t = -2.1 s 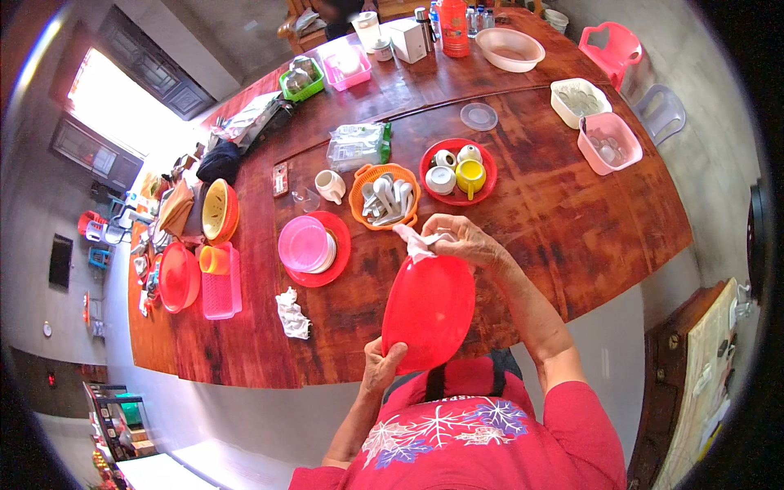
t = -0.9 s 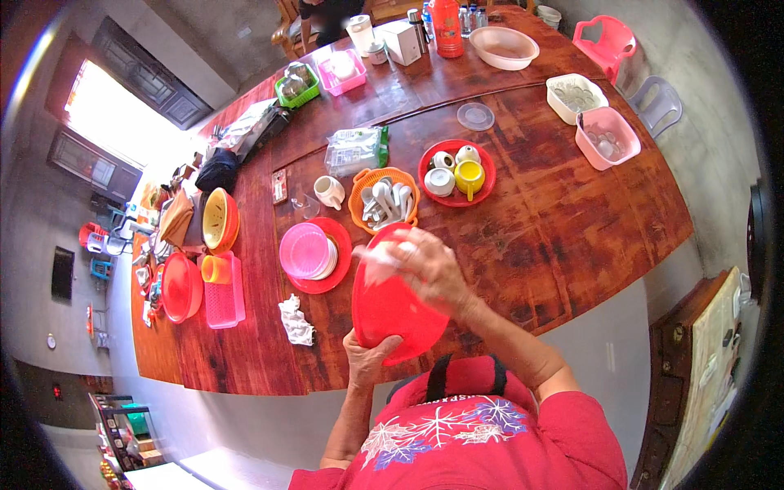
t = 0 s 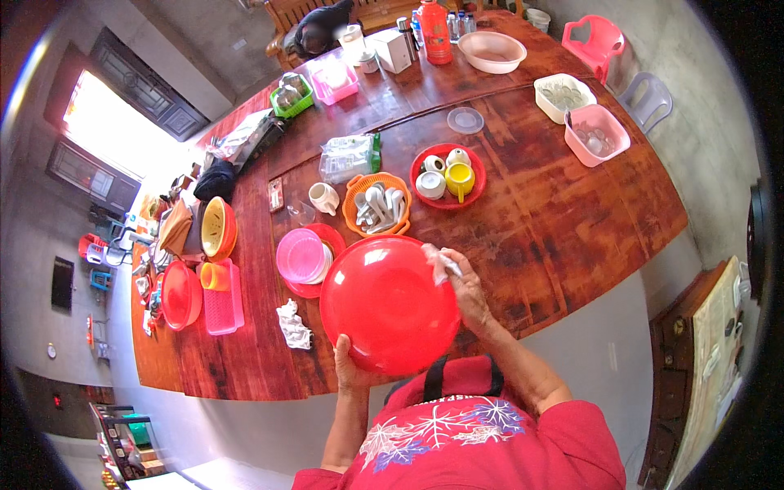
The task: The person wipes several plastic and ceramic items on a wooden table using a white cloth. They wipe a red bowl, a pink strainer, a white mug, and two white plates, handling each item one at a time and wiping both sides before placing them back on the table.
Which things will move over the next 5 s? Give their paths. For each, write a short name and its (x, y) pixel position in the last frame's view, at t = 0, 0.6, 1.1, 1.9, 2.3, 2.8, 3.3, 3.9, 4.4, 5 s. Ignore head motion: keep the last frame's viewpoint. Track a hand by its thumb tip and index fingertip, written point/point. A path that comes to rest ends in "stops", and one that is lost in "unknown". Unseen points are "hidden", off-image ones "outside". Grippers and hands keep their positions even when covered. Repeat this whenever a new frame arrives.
red plastic bowl: (390, 305) (419, 318) (433, 318) (438, 308) (427, 299) (421, 313) (435, 315) (445, 320) (429, 309) (393, 286)
white wiping cloth: (440, 262) (376, 289) (400, 256) (470, 238) (389, 329) (444, 276) (389, 290) (415, 260) (494, 291) (417, 340)
left hand: (343, 339)/(358, 317) (372, 347)/(381, 323) (381, 351)/(394, 321) (391, 349)/(400, 312) (380, 345)/(391, 320) (377, 332)/(394, 319) (364, 331)/(408, 312) (388, 335)/(411, 326) (372, 330)/(395, 313) (346, 312)/(372, 292)
right hand: (443, 271)/(440, 255) (388, 294)/(380, 274) (415, 260)/(397, 252) (483, 246)/(478, 235) (404, 336)/(389, 326) (455, 292)/(447, 272) (402, 289)/(395, 285) (427, 260)/(428, 255) (491, 287)/(488, 278) (434, 347)/(423, 331)

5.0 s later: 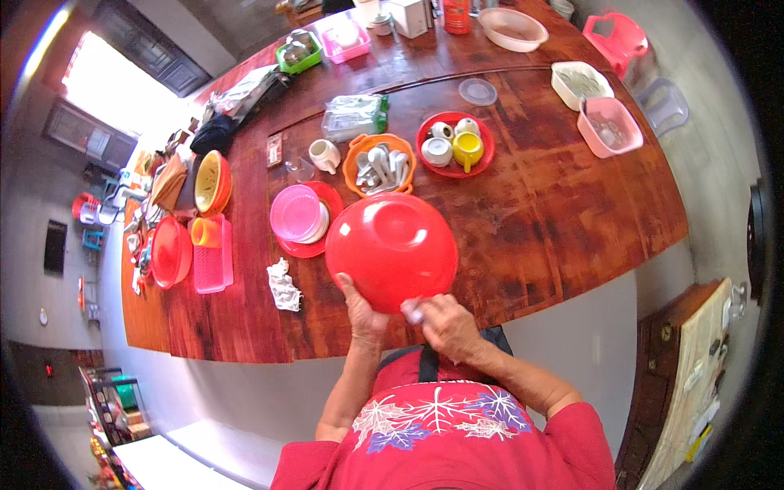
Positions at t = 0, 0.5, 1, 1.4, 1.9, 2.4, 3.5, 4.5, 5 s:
red plastic bowl: (392, 251) (412, 264) (459, 272) (479, 267) (484, 234) (473, 232) (462, 150) (453, 145) (453, 145)
white wiping cloth: (413, 310) (436, 221) (507, 195) (514, 178) (455, 271) (536, 295) (499, 198) (512, 272) (484, 311)
left hand: (340, 275)/(369, 255) (351, 298)/(380, 274) (372, 294)/(409, 274) (400, 282)/(432, 270) (423, 263)/(457, 257) (426, 254)/(442, 238) (453, 286)/(455, 290) (310, 242)/(312, 254) (307, 238)/(307, 243)
right hand: (430, 320)/(420, 302) (457, 234)/(451, 212) (512, 193)/(502, 192) (516, 186)/(508, 183) (471, 287)/(458, 267) (522, 257)/(515, 260) (497, 178)/(498, 174) (511, 254)/(501, 258) (483, 298)/(476, 300)

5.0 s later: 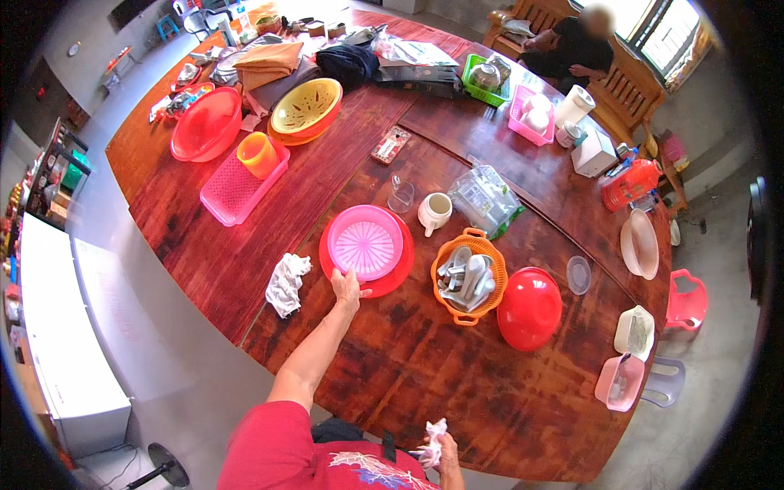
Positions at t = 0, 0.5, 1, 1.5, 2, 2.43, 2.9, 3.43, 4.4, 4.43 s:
round pink strainer: (365, 243) (405, 351) (491, 438) (522, 461) (507, 462) (513, 474) (482, 477) (443, 467) (439, 450) (440, 453)
white wiping cloth: (431, 445) (456, 410) (479, 398) (531, 420) (487, 460) (518, 413) (482, 421) (440, 402) (467, 397) (467, 395)
left hand: (353, 268)/(349, 270) (378, 356)/(372, 341) (447, 425)/(444, 401) (467, 452)/(473, 422) (442, 452)/(457, 425) (466, 460)/(465, 427) (424, 458)/(426, 421) (372, 442)/(382, 399) (384, 420)/(390, 384) (384, 422)/(389, 386)
right hand: (440, 436)/(432, 430) (467, 407)/(463, 400) (471, 410)/(487, 393) (518, 432)/(528, 417) (487, 472)/(489, 466) (506, 425)/(516, 413) (470, 434)/(477, 420) (422, 409)/(448, 395) (437, 418)/(448, 405) (442, 415)/(457, 400)

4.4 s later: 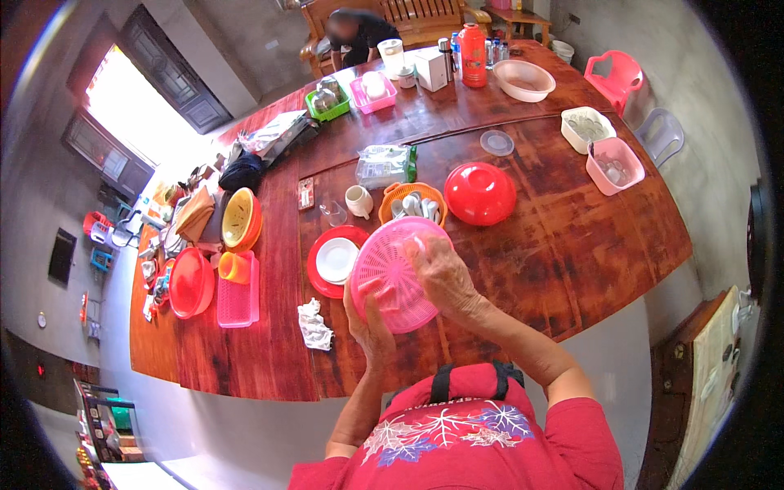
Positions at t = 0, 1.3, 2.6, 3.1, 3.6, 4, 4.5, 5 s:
round pink strainer: (402, 274) (402, 290) (394, 283) (389, 285) (396, 293) (413, 335) (412, 323) (416, 318)
white wiping cloth: (414, 246) (390, 262) (441, 254) (389, 310) (385, 323) (387, 309) (404, 285) (420, 279)
left hand: (366, 295)/(352, 273) (360, 311)/(350, 286) (430, 319)/(415, 295) (419, 322)/(414, 308) (421, 337)/(409, 319) (427, 335)/(408, 314) (433, 349)/(421, 334) (438, 353)/(425, 334)
right hand: (418, 274)/(411, 254) (399, 286)/(388, 271) (437, 266)/(434, 247) (409, 313)/(399, 300) (402, 321)/(392, 315) (397, 313)/(391, 302) (402, 283)/(400, 283) (413, 280)/(404, 273)

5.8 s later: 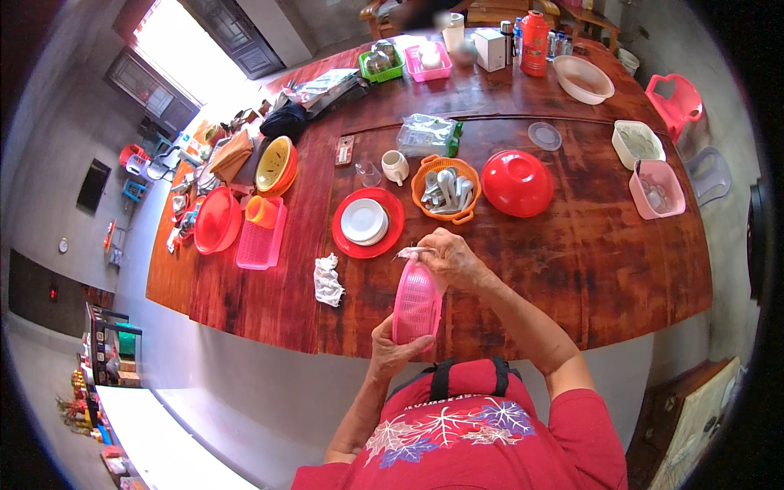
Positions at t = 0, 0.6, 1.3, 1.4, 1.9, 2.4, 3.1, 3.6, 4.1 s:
round pink strainer: (418, 303) (399, 301) (382, 291) (394, 293) (394, 300) (393, 295) (392, 292) (393, 279) (394, 269)
white wiping cloth: (414, 255) (395, 256) (418, 293) (404, 254) (412, 281) (381, 298) (431, 272) (371, 300) (364, 297)
left hand: (431, 337)/(421, 312) (404, 327)/(391, 297) (372, 307)/(362, 280) (382, 309)/(372, 281) (379, 310)/(378, 287) (369, 305)/(372, 292) (349, 294)/(363, 280) (362, 304)/(373, 292) (385, 311)/(383, 295)
right hand: (416, 258)/(411, 254) (404, 269)/(399, 256) (429, 298)/(421, 283) (414, 272)/(408, 252) (419, 298)/(414, 278) (403, 307)/(400, 284) (438, 288)/(432, 271) (392, 320)/(377, 300) (385, 310)/(368, 299)

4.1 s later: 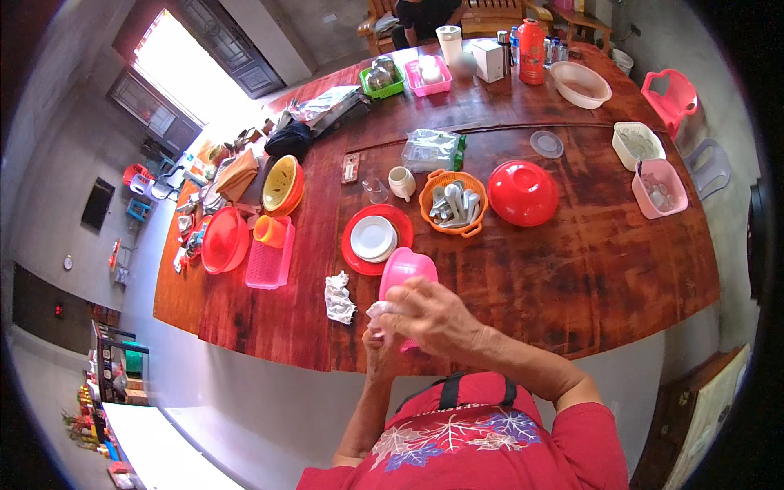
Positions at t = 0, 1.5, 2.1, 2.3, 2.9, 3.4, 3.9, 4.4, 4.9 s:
round pink strainer: (408, 284) (402, 307) (411, 323) (424, 335) (430, 327) (408, 310) (412, 311) (406, 307) (418, 306)
white wiping cloth: (381, 314) (391, 298) (407, 284) (429, 286) (431, 272) (461, 290) (449, 275) (445, 300) (437, 304)
left hand: (401, 326)/(398, 311) (423, 340)/(416, 332) (429, 355)/(422, 351) (436, 373)/(430, 361) (425, 332)/(422, 321) (411, 320)/(412, 311) (412, 331)/(410, 320) (409, 325)/(406, 314) (424, 322)/(419, 311)
right hand: (402, 326)/(385, 315) (397, 313)/(388, 300) (414, 297)/(400, 287) (435, 294)/(420, 284) (436, 272)/(433, 268) (461, 300)/(456, 284) (447, 292)/(437, 273) (451, 309)/(445, 294) (441, 314)/(438, 303)

